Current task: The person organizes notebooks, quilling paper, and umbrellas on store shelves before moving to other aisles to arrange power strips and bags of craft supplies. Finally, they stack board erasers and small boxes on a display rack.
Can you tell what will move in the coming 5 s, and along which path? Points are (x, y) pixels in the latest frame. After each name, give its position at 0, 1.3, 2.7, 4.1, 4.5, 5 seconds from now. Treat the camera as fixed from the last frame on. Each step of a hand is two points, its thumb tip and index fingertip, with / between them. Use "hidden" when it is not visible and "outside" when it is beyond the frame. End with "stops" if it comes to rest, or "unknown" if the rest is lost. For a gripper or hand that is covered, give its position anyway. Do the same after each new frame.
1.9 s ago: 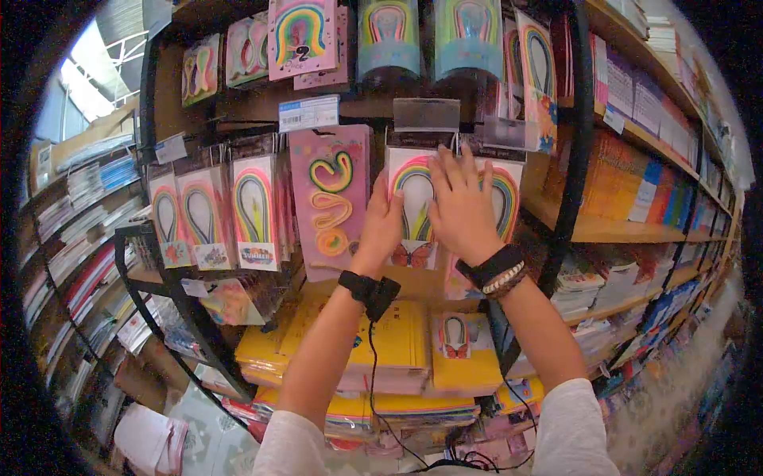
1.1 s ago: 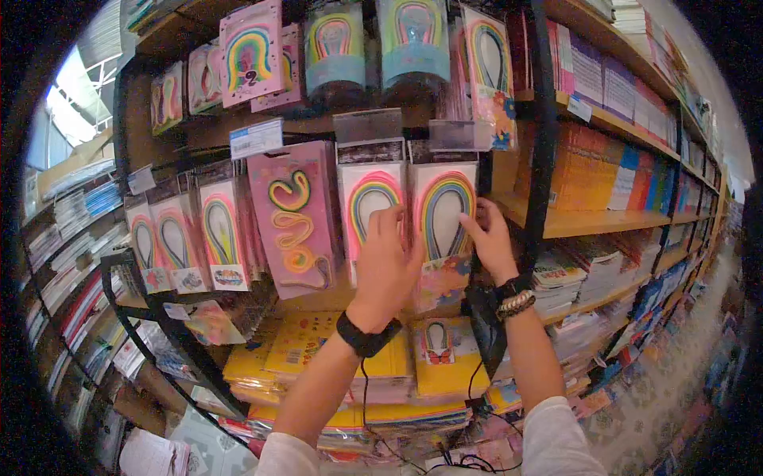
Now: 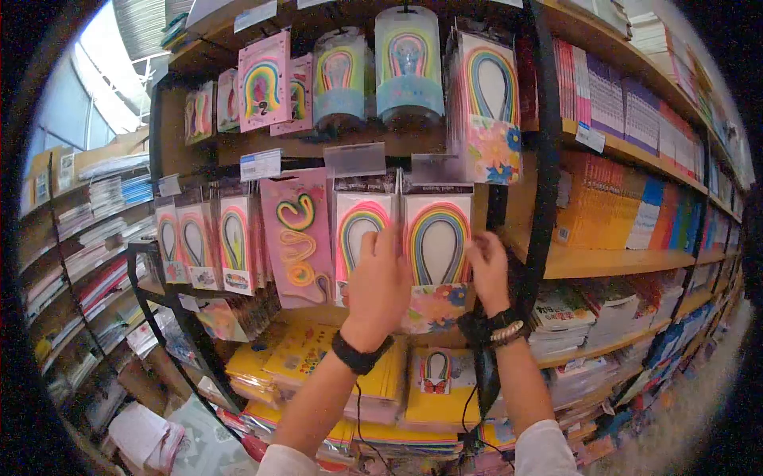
blue-toned quilling paper pack with floral label: (490, 105) (489, 102) (459, 96) stops
left hand: (397, 259)/(395, 228) (372, 285)/(369, 255) (287, 287)/(263, 251) (264, 292)/(259, 267) (233, 284)/(229, 268) (233, 286)/(230, 271)
right hand: (464, 245)/(470, 239) (496, 166)/(498, 172) (310, 295)/(333, 274) (301, 322)/(314, 295) (250, 279)/(260, 272) (250, 279)/(259, 273)

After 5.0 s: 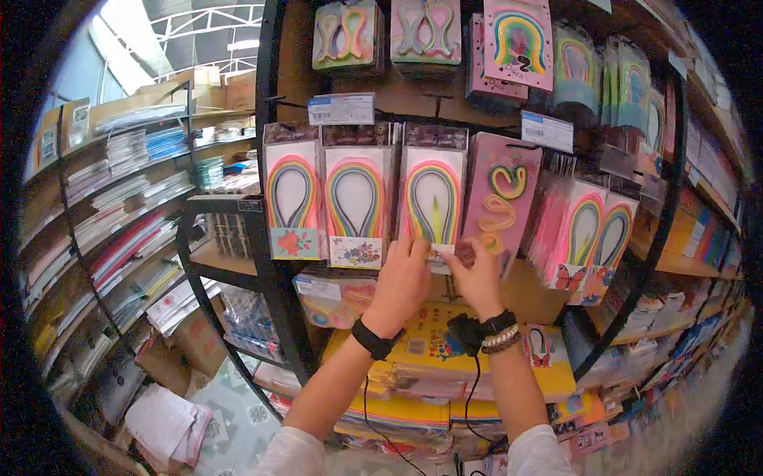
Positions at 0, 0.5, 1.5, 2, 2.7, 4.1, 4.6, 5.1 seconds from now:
small pastel quilling paper pack: (336, 302) (336, 302) (336, 302) (336, 302) (336, 302) (349, 297) stops
left hand: (423, 265)/(425, 246) (342, 270)/(333, 240) (296, 274)/(297, 252) (283, 261)/(292, 242) (320, 343)/(319, 331) (311, 297)/(336, 294) (310, 301)/(334, 299) (309, 310)/(333, 313)
right hand: (446, 256)/(456, 248) (407, 283)/(409, 258) (357, 295)/(359, 268) (348, 314)/(351, 295) (378, 324)/(394, 309) (367, 303)/(383, 287) (368, 317)/(397, 297) (379, 326)/(397, 309)

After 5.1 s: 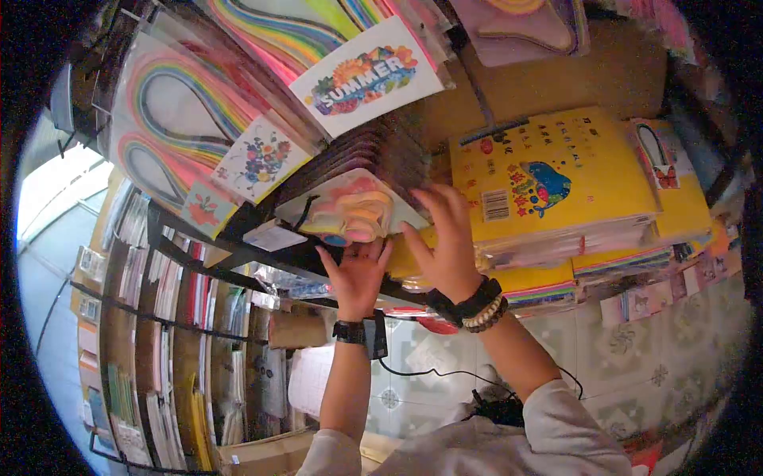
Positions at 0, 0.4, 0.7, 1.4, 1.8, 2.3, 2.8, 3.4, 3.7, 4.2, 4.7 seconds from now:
left hand: (318, 248)/(357, 226) (318, 236)/(347, 218) (329, 227)/(353, 213) (361, 357)/(367, 343) (316, 404)/(316, 395) outside/(312, 475) outside outside outside outside (274, 465)/(275, 464)
right hand: (408, 228)/(421, 188) (410, 218)/(416, 198) (410, 217)/(417, 201) (526, 289)/(529, 278) (498, 361)/(497, 351) (346, 350)/(343, 345) (305, 420)/(306, 420) outside outside (288, 449)/(291, 449) (282, 386)/(285, 385)

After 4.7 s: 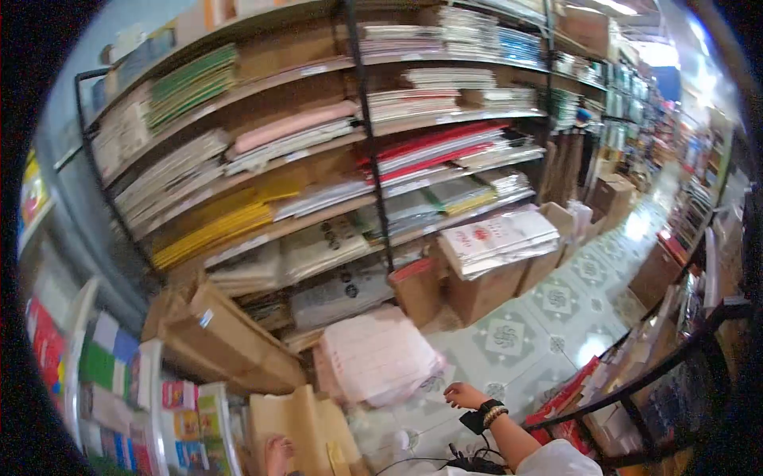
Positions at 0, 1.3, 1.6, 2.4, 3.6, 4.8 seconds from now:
left hand: (282, 438)/(284, 437) (524, 262)/(525, 264) (545, 247)/(546, 249) (600, 201)/(600, 202) (659, 177)/(660, 179) (702, 199)/(704, 199)
right hand: (448, 397)/(446, 394) (593, 294)/(591, 294) (619, 279)/(617, 281) (662, 254)/(661, 256) (699, 212)/(699, 214) (702, 205)/(708, 208)

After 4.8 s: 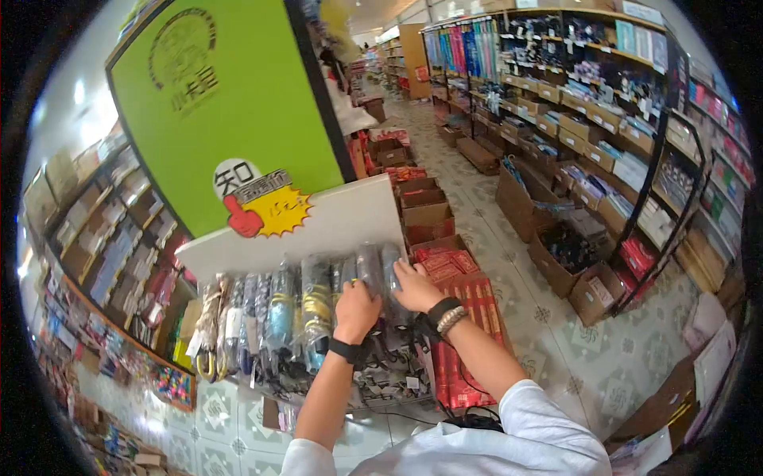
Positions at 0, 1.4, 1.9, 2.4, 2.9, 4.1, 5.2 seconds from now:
left hand: (380, 298)/(364, 288) (326, 309)/(311, 298) (307, 318)/(292, 310) (250, 366)/(240, 354) (249, 360)/(238, 347) (232, 370)/(223, 351) (286, 361)/(287, 349)
right hand: (398, 291)/(399, 264) (365, 293)/(378, 275) (339, 296)/(352, 278) (280, 353)/(280, 333) (280, 381)/(270, 344) (278, 355)/(272, 338) (323, 351)/(323, 327)

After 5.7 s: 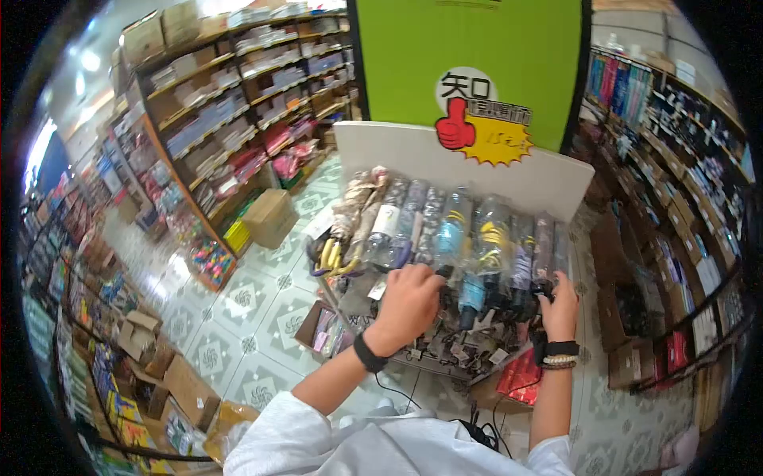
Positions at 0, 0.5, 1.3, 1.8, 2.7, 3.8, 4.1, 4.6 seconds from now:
light blue folded umbrella with black handle: (472, 295) (472, 295) (472, 295) (472, 295) (473, 277) hidden hidden hidden
left hand: (432, 296)/(442, 282) (328, 257)/(320, 242) (337, 272)/(328, 231) (332, 275)/(332, 244) (331, 344)/(333, 328) (467, 329)/(470, 308) (331, 381)/(328, 371) (242, 469)/(236, 466)
right hand: (546, 298)/(560, 274) (542, 292)/(555, 278) (411, 338)/(418, 323) (446, 359)/(453, 349) (461, 314)/(464, 310) (494, 285)/(504, 281) (476, 315)/(479, 316) (340, 371)/(339, 371)

